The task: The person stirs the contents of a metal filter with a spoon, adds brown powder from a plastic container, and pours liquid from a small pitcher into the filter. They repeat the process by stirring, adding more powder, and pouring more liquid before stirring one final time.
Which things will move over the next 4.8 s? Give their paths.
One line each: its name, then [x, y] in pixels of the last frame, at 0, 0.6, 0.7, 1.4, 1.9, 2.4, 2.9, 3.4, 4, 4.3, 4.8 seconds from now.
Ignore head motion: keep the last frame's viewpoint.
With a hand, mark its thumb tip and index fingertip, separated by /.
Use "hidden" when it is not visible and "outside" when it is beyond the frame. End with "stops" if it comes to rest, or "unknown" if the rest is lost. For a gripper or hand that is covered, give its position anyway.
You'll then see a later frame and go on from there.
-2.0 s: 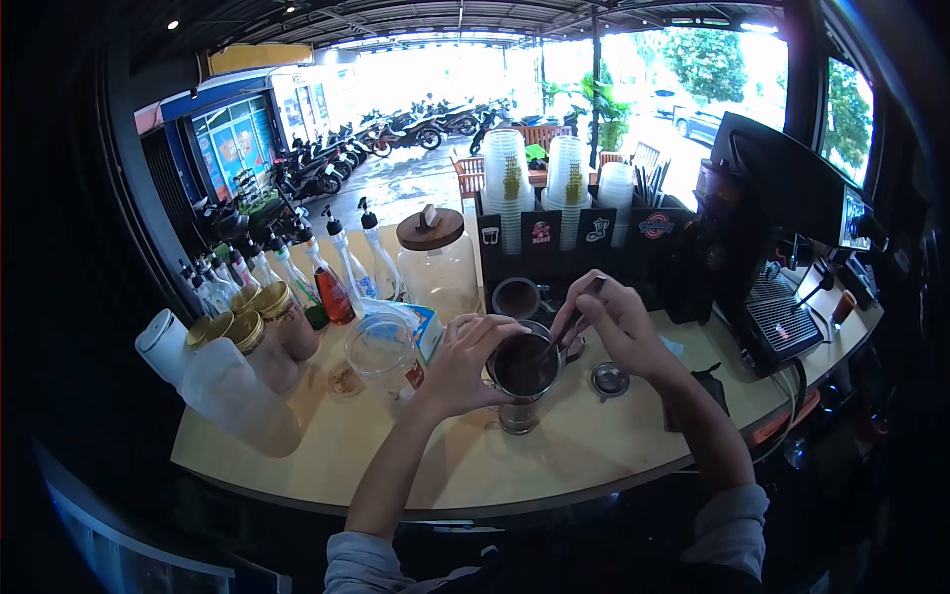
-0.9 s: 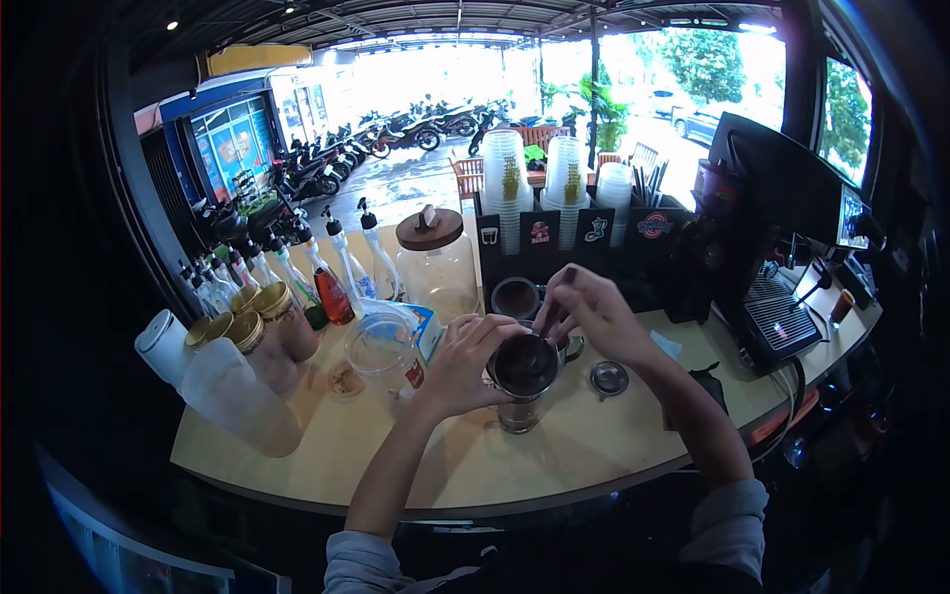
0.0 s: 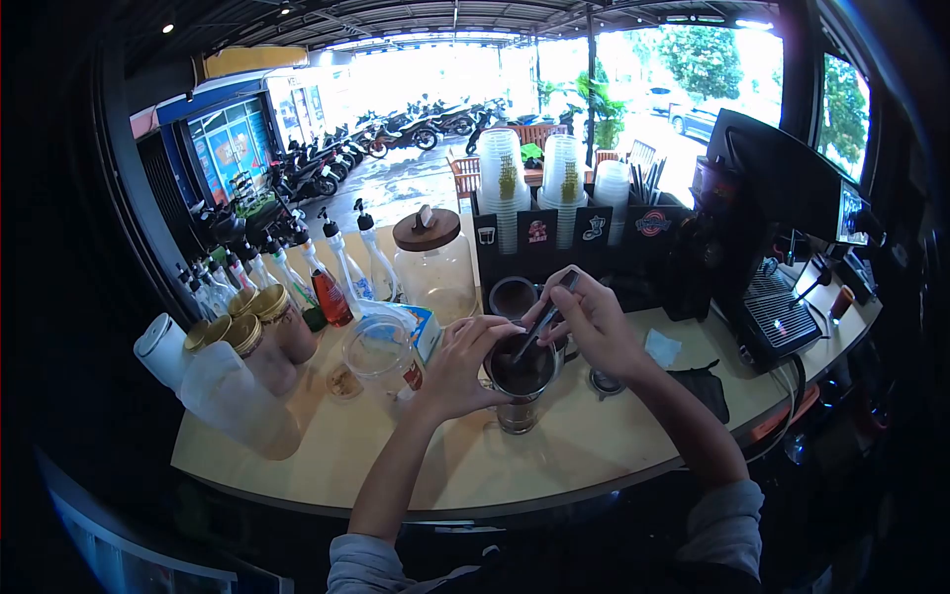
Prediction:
metal spoon: [540, 322] [548, 318] [552, 304] [550, 312] [552, 314] [529, 323] [538, 319] [541, 333] [542, 322] [544, 320] [530, 315]
right hand: [554, 285]/[543, 293] [552, 278]/[545, 295] [546, 275]/[540, 292] [557, 277]/[548, 287] [554, 276]/[548, 290] [527, 290]/[527, 303] [539, 286]/[537, 297] [548, 299]/[542, 303] [550, 283]/[545, 294] [544, 287]/[540, 300] [524, 282]/[525, 291]

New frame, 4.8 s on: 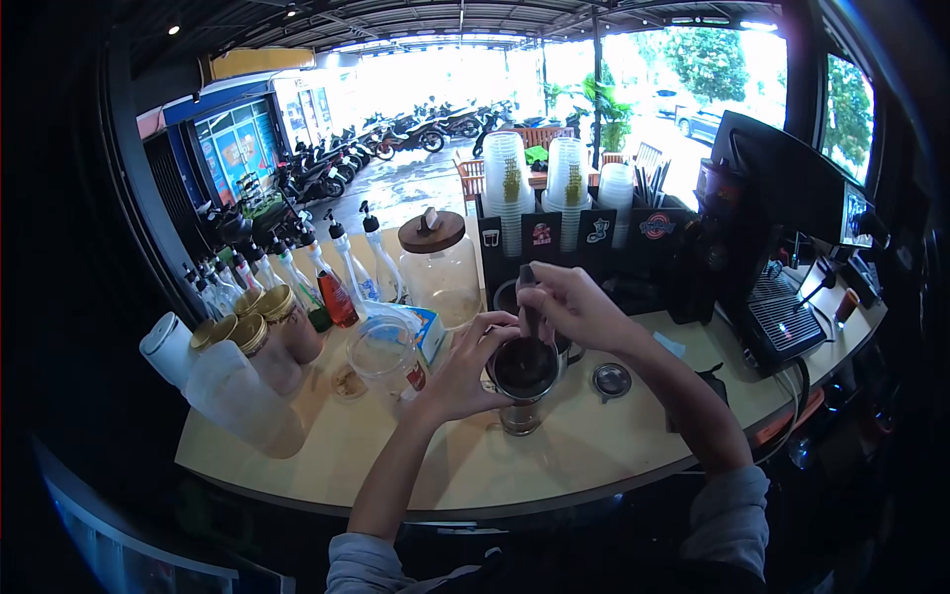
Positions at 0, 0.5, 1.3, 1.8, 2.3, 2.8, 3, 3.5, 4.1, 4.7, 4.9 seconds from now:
metal coffee filter cup: [524, 368] [512, 352] [524, 363] [531, 367] [525, 366] [521, 361] [519, 359] [520, 359] [522, 367] stops
metal spoon: [531, 316] [546, 311] [550, 327] [542, 311] [534, 321] [552, 319] [546, 325] [552, 328] [558, 326] [536, 370] [528, 383]
left hand: [523, 397]/[521, 330] [516, 387]/[503, 319] [526, 393]/[510, 327] [526, 396]/[527, 330] [521, 393]/[518, 325] unknown
right hand: [526, 284]/[527, 293] [546, 273]/[545, 283] [561, 283]/[556, 290] [534, 284]/[536, 291] [535, 294]/[535, 300] [554, 286]/[553, 293] [552, 290]/[550, 296] [568, 286]/[561, 288] [591, 289]/[582, 289] [544, 386]/[543, 374] [537, 409]/[540, 394]

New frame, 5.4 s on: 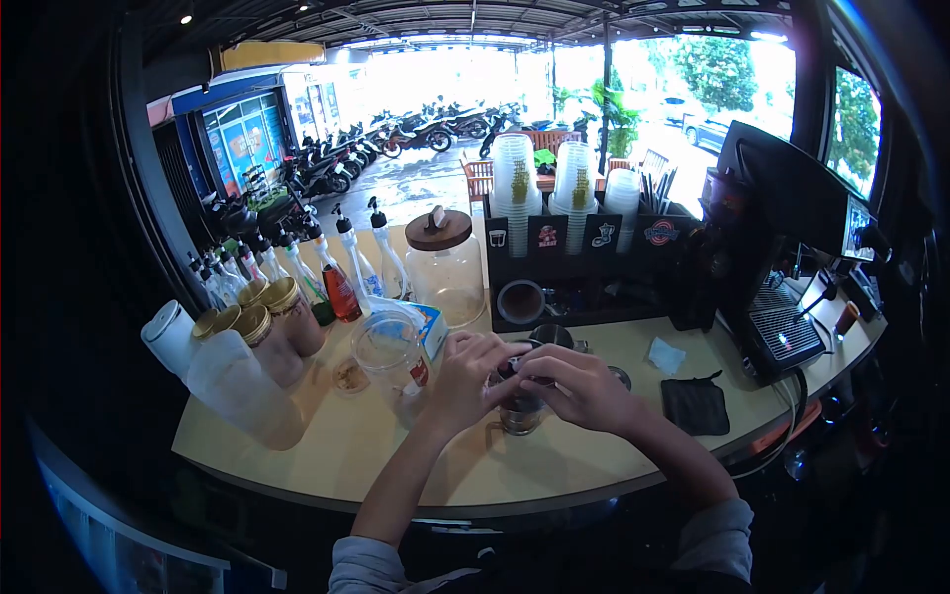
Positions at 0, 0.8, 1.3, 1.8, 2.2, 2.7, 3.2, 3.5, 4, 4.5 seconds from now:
metal spoon: [514, 365] [489, 340] [481, 334] [481, 334] [481, 336] [481, 337] [481, 338] [482, 337] [476, 332] [474, 336]
small steel pitcher: [551, 339] [554, 346] [573, 310] [550, 320] [544, 320] [537, 324] [536, 326] [543, 320] [547, 312] [538, 313]
left hand: [523, 376]/[516, 337] [497, 336]/[502, 323] [488, 327]/[490, 318] [487, 327]/[489, 318] [486, 329]/[490, 319] [489, 331]/[491, 320] [489, 331]/[490, 321] [487, 331]/[489, 319] [477, 329]/[482, 313] [477, 331]/[479, 317]
right hand: [529, 388]/[522, 366] [580, 339]/[578, 349] [600, 288]/[605, 295] [565, 298]/[585, 296] [555, 301]/[573, 295] [544, 306]/[567, 300] [545, 310]/[565, 298] [550, 307]/[571, 294] [557, 297]/[578, 286] [541, 299]/[566, 288]

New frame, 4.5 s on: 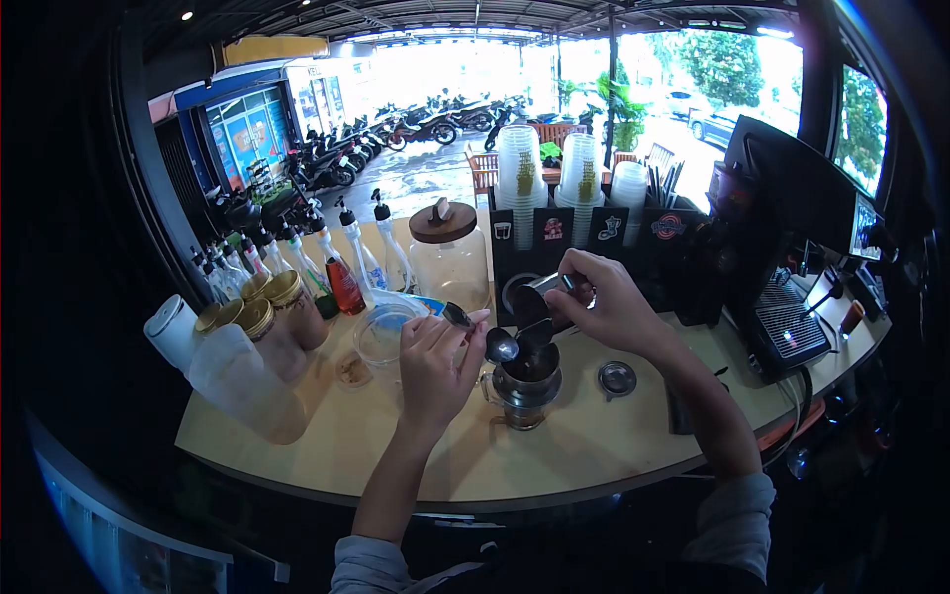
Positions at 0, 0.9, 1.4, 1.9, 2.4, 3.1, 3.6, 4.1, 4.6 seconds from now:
metal coffee filter cup: [528, 371] [528, 371] [528, 371] [528, 371] [528, 371] [528, 371] [527, 363] [526, 353] [527, 352]
metal spoon: [478, 330] [476, 329] [482, 332] [489, 333] [496, 338] [533, 349] [559, 357] [571, 337] [580, 323]
small steel pitcher: [543, 307] [570, 308] [554, 318] [576, 318] [575, 330] stops
left hand: [482, 326]/[483, 310] [480, 327]/[482, 311] [486, 328]/[490, 313] [493, 329]/[495, 315] [497, 338]/[503, 322] [534, 345]/[536, 333] [545, 393]/[511, 339] [533, 383]/[518, 319] [524, 386]/[529, 317]
right hand: [547, 293]/[573, 282] [580, 292]/[601, 284] [562, 307]/[585, 291] [589, 299]/[612, 292] [591, 312]/[600, 321] [564, 349]/[556, 308] [568, 355]/[559, 351] [595, 318]/[579, 323] [592, 302]/[581, 309]

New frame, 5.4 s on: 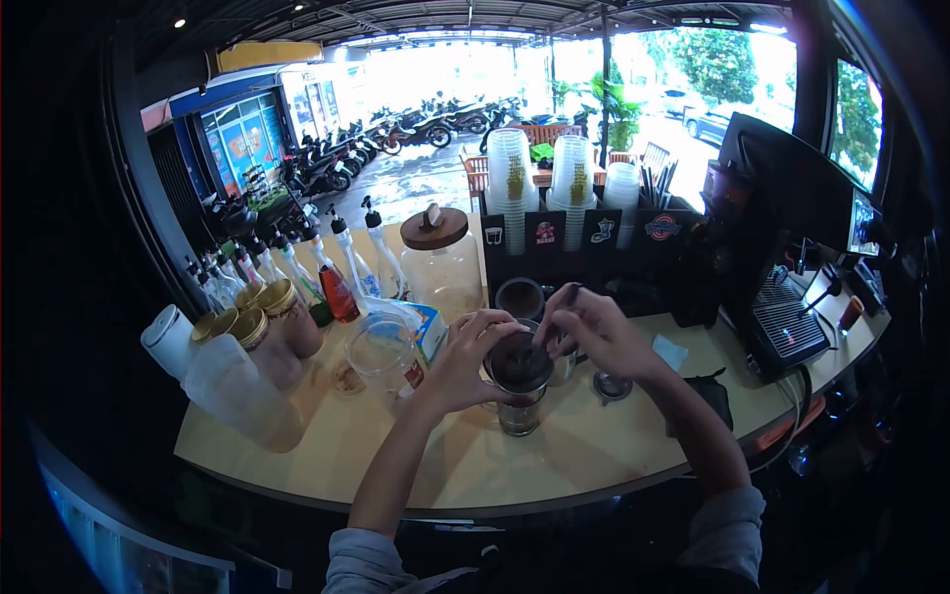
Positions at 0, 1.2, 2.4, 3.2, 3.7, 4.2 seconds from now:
metal spoon: [551, 325] [519, 328] [595, 403] [583, 415] stops
small steel pitcher: [563, 356] [563, 356] [563, 356] [563, 356] [563, 346] [581, 300]
left hand: [519, 394]/[521, 325] [514, 396]/[504, 325] [525, 375]/[496, 320] [528, 382]/[499, 327] stops
right hand: [561, 301]/[551, 307] [523, 295]/[524, 312] [628, 399]/[625, 393] [608, 366]/[603, 353] [585, 334]/[586, 343] [604, 274]/[619, 278]

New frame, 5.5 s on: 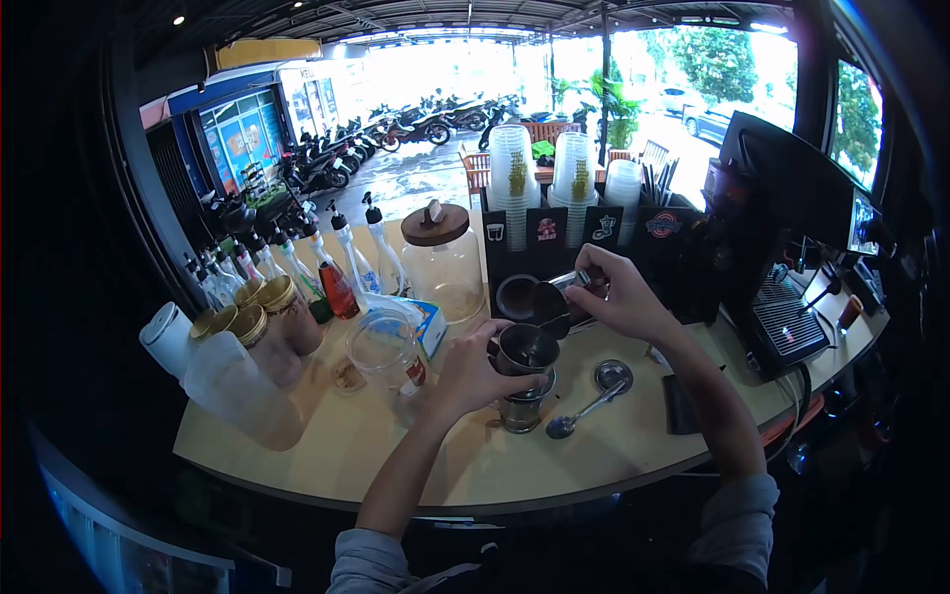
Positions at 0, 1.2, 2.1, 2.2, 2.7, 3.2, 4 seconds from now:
small steel pitcher: [560, 303] [543, 297] [554, 314] [556, 311] [556, 307] [564, 314] [572, 342]
right hand: [569, 288]/[584, 276] [551, 286]/[568, 273] [559, 298]/[577, 286] [561, 294]/[579, 281] [563, 293]/[577, 274] [572, 297]/[591, 282] [586, 316]/[596, 321]

